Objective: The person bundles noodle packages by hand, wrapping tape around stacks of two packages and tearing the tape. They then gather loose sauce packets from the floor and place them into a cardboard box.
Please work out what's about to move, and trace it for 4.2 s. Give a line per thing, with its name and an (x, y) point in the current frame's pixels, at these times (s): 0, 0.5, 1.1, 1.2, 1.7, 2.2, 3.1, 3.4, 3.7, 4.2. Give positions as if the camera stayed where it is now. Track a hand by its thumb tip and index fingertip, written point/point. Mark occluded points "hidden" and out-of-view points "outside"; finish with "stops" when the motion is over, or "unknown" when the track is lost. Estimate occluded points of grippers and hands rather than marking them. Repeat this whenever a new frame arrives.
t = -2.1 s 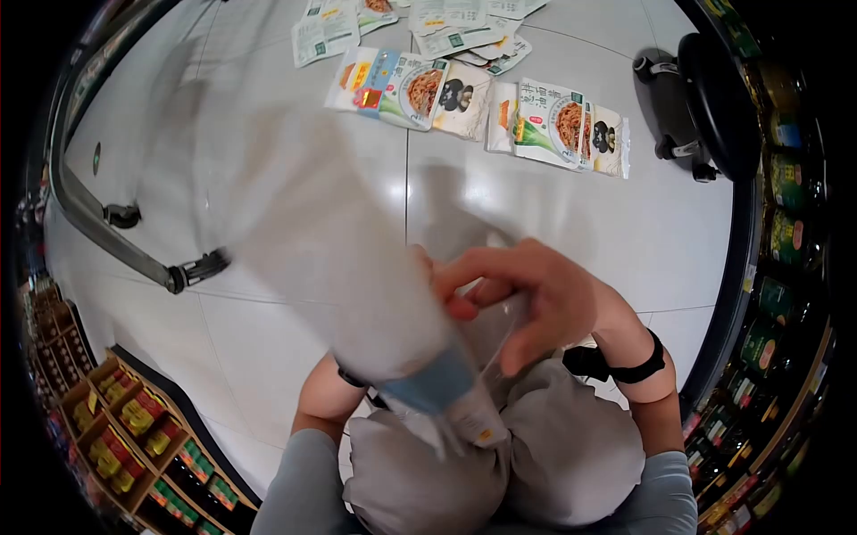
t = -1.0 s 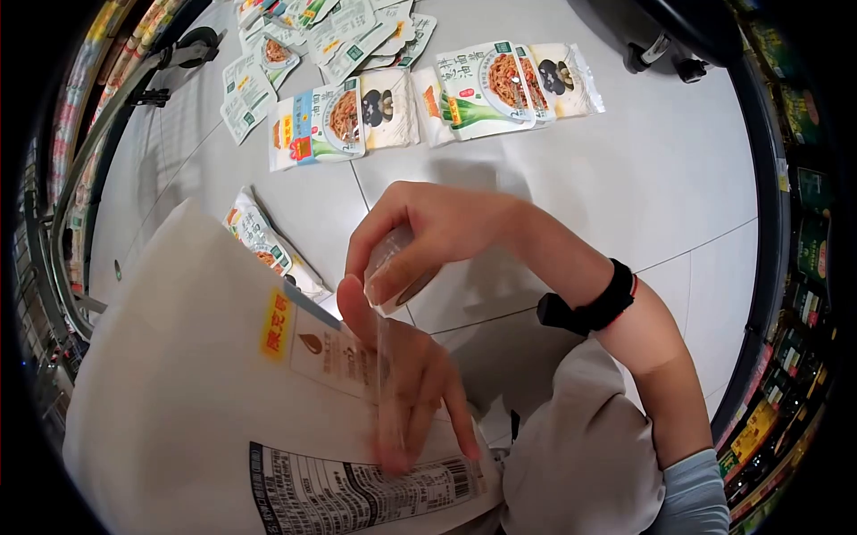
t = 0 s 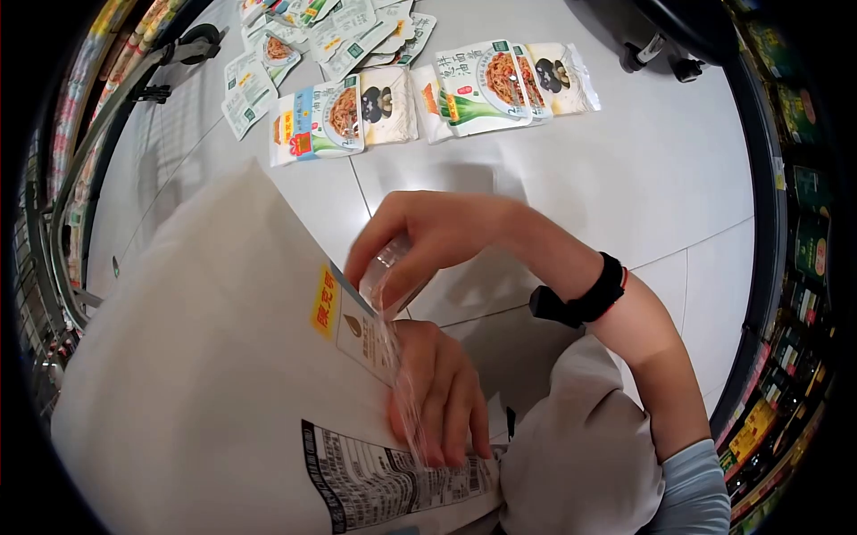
white noodle package bundled with green-and-white sauce packets: (268, 381) (294, 376) (421, 313) (446, 297) (441, 257) (432, 290) (420, 263) (427, 259) (427, 258) (437, 270)
roll of clear tape: (392, 273) (411, 281) hidden hidden hidden hidden hidden (466, 256) (461, 268) (526, 269)
left hand: (346, 385)/(378, 427) (377, 368)/(436, 417) (382, 301)/(411, 295) (372, 333)/(384, 278) (433, 262)/(426, 234) (404, 283)/(450, 244) (385, 258)/(386, 255) (408, 259)/(402, 244) (413, 271)/(402, 239) (411, 277)/(409, 247)
right hand: (380, 300)/(353, 296) (392, 306)/(361, 303) (452, 276)/(435, 276) (479, 265)/(462, 262) (512, 260)/(510, 257) (479, 303)/(469, 270) (395, 258)/(430, 247) (424, 261)/(442, 261) (448, 256)/(449, 262) (513, 260)/(506, 259)

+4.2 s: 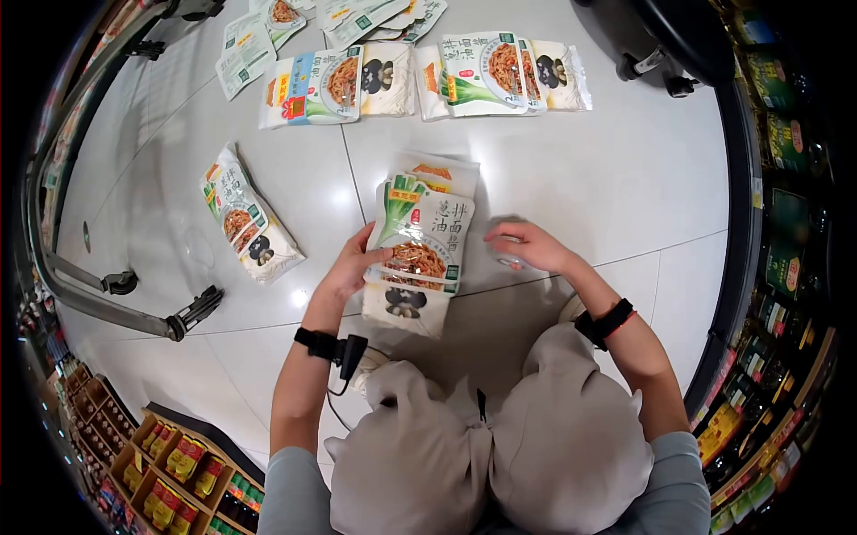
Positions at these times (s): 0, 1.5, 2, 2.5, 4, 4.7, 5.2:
white noodle package bundled with green-and-white sauce packets: (420, 245) (389, 244) (420, 241) (376, 255) (416, 258) (477, 274) (433, 242)
roll of clear tape: (509, 250) (505, 224) (484, 229) (461, 235) (537, 247) (514, 255) (499, 260)
left hand: (395, 249)/(393, 220) (371, 239)/(372, 224) (377, 228)/(395, 215) (391, 230)/(413, 237) (373, 273)/(383, 234) (409, 257)/(445, 233) (413, 262)/(403, 220)
right hand: (497, 240)/(489, 239) (490, 222)/(478, 220) (436, 219)/(422, 221) (398, 219)/(414, 184) (522, 245)/(512, 239) (466, 236)/(452, 224) (474, 243)/(473, 242)

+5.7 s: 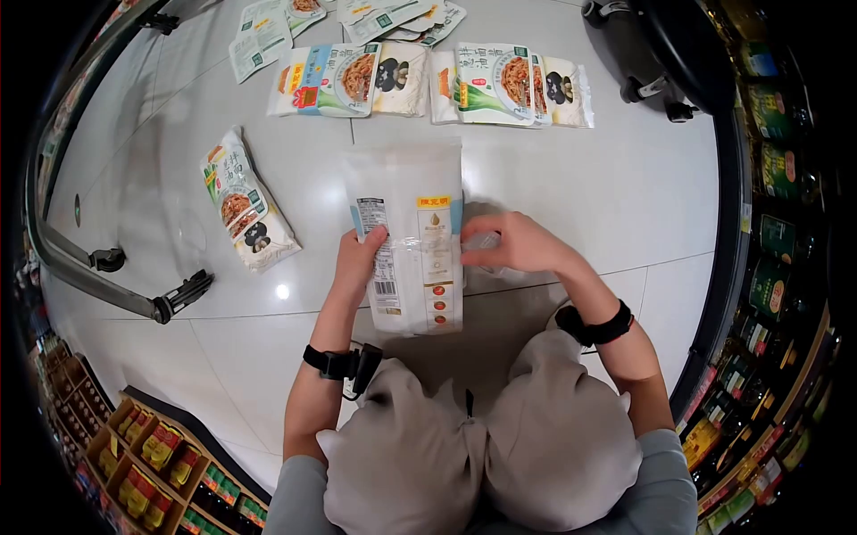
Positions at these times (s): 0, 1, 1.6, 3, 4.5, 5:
white noodle package bundled with green-and-white sauce packets: (411, 238) (390, 257) (414, 266) (490, 279) (413, 211) (394, 241)
roll of clear tape: (487, 249) (453, 210) (462, 256) (461, 149) hidden (456, 167)
left hand: (386, 224)/(389, 224) (406, 218)/(431, 233) (359, 260)/(385, 249) (440, 287)/(457, 254) (391, 226)/(392, 223) (387, 247)/(367, 253)
right hand: (467, 258)/(469, 243) (443, 237)/(416, 203) (441, 254)/(450, 254) (429, 165)/(433, 164) (438, 243)/(440, 193) (422, 229)/(430, 190)

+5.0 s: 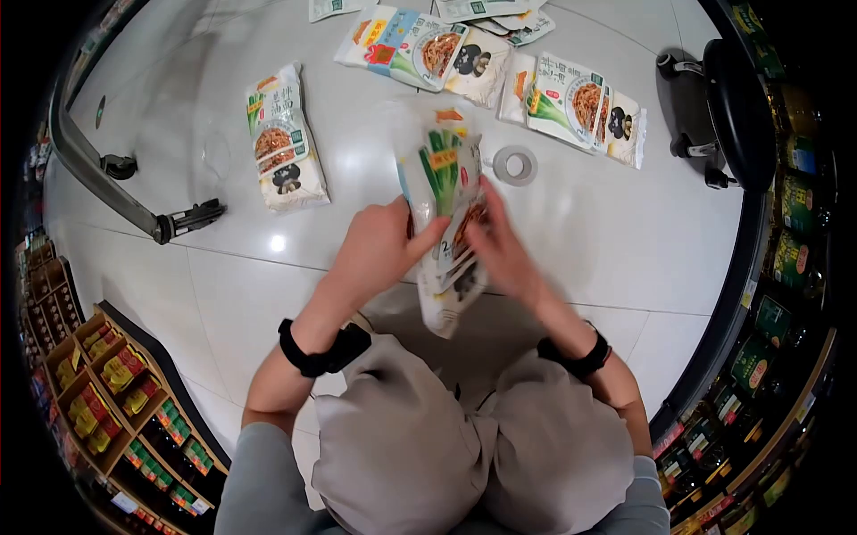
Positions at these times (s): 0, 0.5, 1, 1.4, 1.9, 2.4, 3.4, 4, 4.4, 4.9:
white noodle package bundled with green-and-white sauce packets: (446, 218) (471, 220) (462, 237) (454, 258) (448, 253) (482, 207) (427, 213) (433, 215) (443, 219) (440, 219)
left hand: (444, 222)/(415, 223) (473, 254)/(473, 248) (476, 261)/(484, 253) (463, 231)/(468, 225) (499, 231)/(493, 222) (521, 206)/(509, 202) (439, 246)/(443, 238) (454, 251)/(462, 245) (436, 224)/(448, 212) (449, 226)/(455, 215)
right hand: (477, 214)/(489, 180) (502, 208)/(470, 209) (491, 242)/(477, 222) (449, 248)/(445, 230) (475, 247)/(467, 226) (521, 204)/(504, 185) (446, 248)/(437, 225) (454, 241)/(448, 232) (476, 213)/(479, 212) (479, 231)/(482, 227)

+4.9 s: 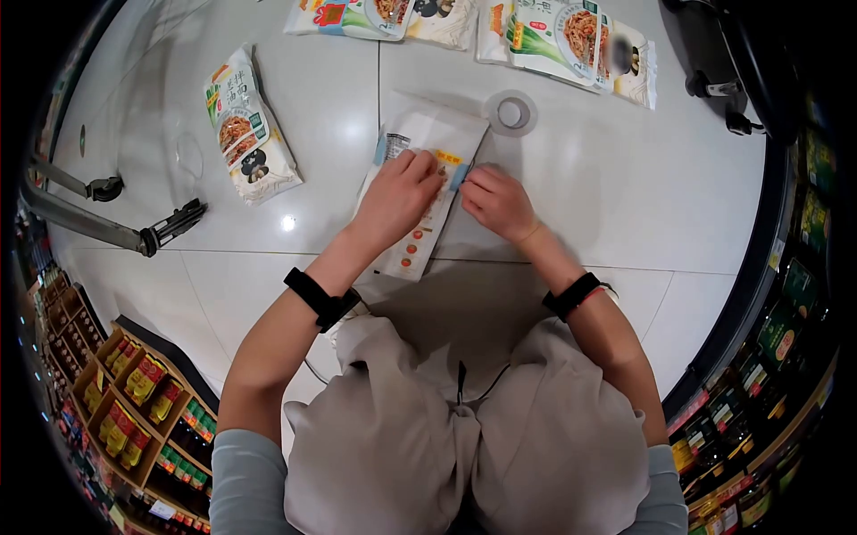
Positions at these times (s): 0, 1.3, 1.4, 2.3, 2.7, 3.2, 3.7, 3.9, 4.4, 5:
white noodle package bundled with green-and-white sauce packets: (418, 185) (432, 195) (433, 196) (423, 201) (410, 196) (401, 193) (392, 192) (399, 192) (403, 194) (407, 197)
left hand: (429, 191)/(435, 178) (441, 183)/(442, 165) (440, 181)/(442, 165) (429, 192)/(438, 179) (410, 178)/(418, 169) (389, 192)/(384, 177) (399, 194)/(392, 180) (396, 189)/(389, 175) (423, 196)/(425, 186) (435, 237)/(438, 232)
right hand: (467, 193)/(469, 188) (441, 210)/(442, 201) (441, 205)/(441, 198) (449, 224)/(452, 213) (448, 181)/(442, 173) (422, 177)/(424, 182) (422, 177)/(429, 176) (435, 187)/(446, 186) (445, 193)/(453, 186) (449, 214)/(462, 184)

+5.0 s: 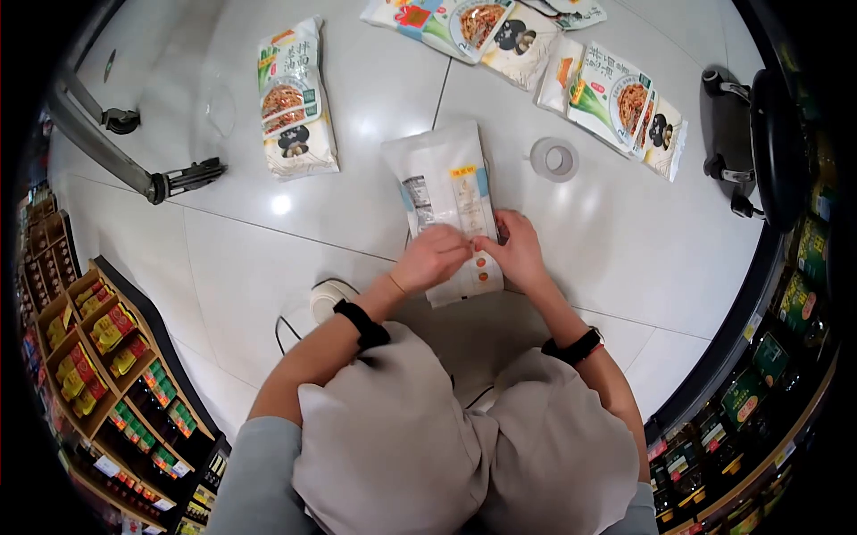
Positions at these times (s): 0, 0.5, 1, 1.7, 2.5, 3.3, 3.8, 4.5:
white noodle package bundled with green-and-white sauce packets: (450, 214) (447, 223) (498, 191) (444, 142) (273, 95) (269, 71) stops
blue-labelled noodle package with sauce packet: (467, 27) (467, 27) (467, 27) (467, 27) (467, 27) (467, 27) (444, 44) (414, 58)
left hand: (462, 256)/(467, 252) (396, 231)/(392, 211) (423, 165)/(431, 161) (445, 172)/(431, 177) (249, 106)/(252, 100) (428, 53)/(426, 10) (448, 114)/(459, 75) outside
right hand: (478, 237)/(495, 213) (473, 237)/(485, 208) (513, 232)/(531, 180) (493, 159)/(501, 133) (578, 199)/(573, 189) (596, 163)/(595, 146) (557, 169)/(553, 155) (572, 221)/(570, 206)

